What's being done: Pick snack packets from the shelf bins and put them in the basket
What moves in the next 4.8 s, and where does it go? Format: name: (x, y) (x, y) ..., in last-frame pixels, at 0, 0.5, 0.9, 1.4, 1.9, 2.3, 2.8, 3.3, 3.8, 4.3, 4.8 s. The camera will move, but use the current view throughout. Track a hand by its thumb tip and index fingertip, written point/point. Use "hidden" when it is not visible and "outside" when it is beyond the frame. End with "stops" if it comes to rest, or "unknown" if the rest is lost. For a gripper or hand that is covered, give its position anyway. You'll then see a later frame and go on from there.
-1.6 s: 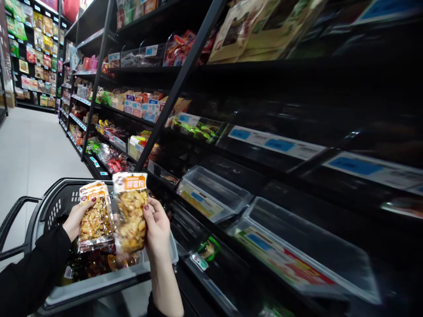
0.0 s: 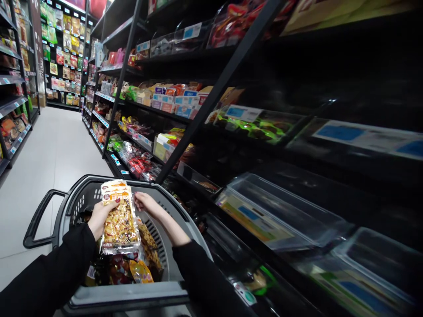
orange-topped snack packet: hidden (122, 225) (160, 219) (191, 247) (145, 228) (146, 237) hidden hidden hidden hidden hidden
orange-topped snack packet: hidden hidden hidden hidden hidden hidden (130, 227) (151, 223) (182, 217) (157, 232) (148, 237)
right hand: (134, 193)/(134, 202) (130, 216)/(132, 208) (166, 209)/(163, 199) (186, 221)/(174, 217) (148, 214)/(150, 219) (138, 199)/(139, 207) (132, 220)/(135, 213) unknown

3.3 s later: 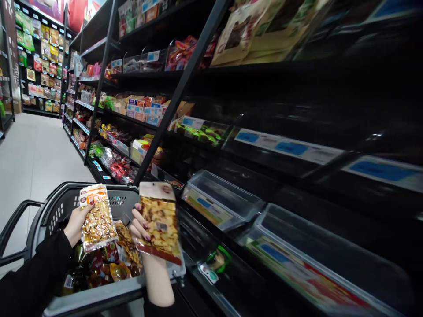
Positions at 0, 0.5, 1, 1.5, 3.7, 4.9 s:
orange-topped snack packet: (116, 215) (135, 205) (128, 226) (124, 235) hidden hidden

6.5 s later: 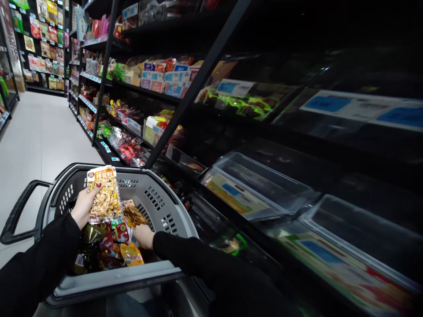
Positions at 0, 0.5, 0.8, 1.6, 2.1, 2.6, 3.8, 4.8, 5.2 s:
stack of orange-topped snack packets: (104, 195) (105, 195) (105, 195) (105, 195) (104, 187) (104, 190) (104, 190) (110, 193) (110, 187)
orange-topped snack packet: hidden hidden hidden hidden (135, 184) (172, 208) (137, 216) hidden hidden
left hand: (101, 186)/(102, 185) (102, 186)/(103, 185) (101, 187)/(103, 186) (107, 186)/(104, 184) (105, 184)/(102, 182) (102, 185)/(99, 183) (103, 184)/(101, 183) (110, 191)/(106, 185) (103, 185)/(104, 183)
right hand: (139, 243)/(139, 238) (141, 208)/(143, 206) (132, 221)/(135, 220) (114, 188)/(120, 186) (148, 180)/(147, 179) (174, 177)/(161, 177) unknown

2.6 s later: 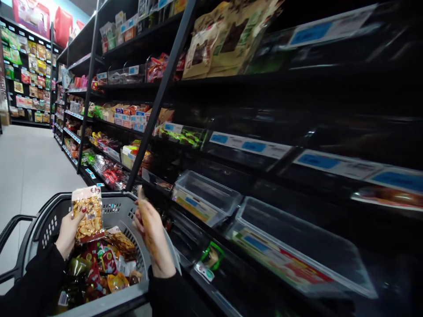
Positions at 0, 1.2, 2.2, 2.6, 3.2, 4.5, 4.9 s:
orange-topped snack packet: (147, 225) (119, 237) hidden hidden hidden hidden hidden
orange-topped snack packet: hidden hidden hidden (106, 212) (115, 208) (124, 232) (120, 235)

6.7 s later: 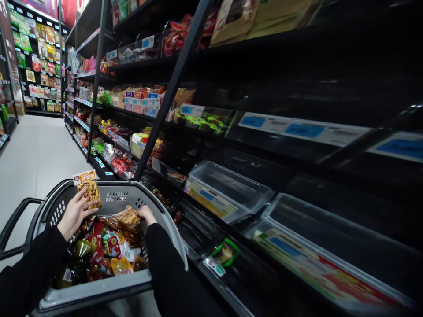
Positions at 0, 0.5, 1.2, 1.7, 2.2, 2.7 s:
stack of orange-topped snack packets: (88, 191) (94, 195) (91, 193) (101, 189) (126, 206) (114, 222)
orange-topped snack packet: (116, 215) (126, 224) (126, 224) hidden hidden hidden
left hand: (89, 197)/(87, 186) (91, 198)/(92, 188) (94, 200)/(94, 198) (95, 199)/(87, 182) (101, 218)/(107, 216) (103, 225)/(107, 227)

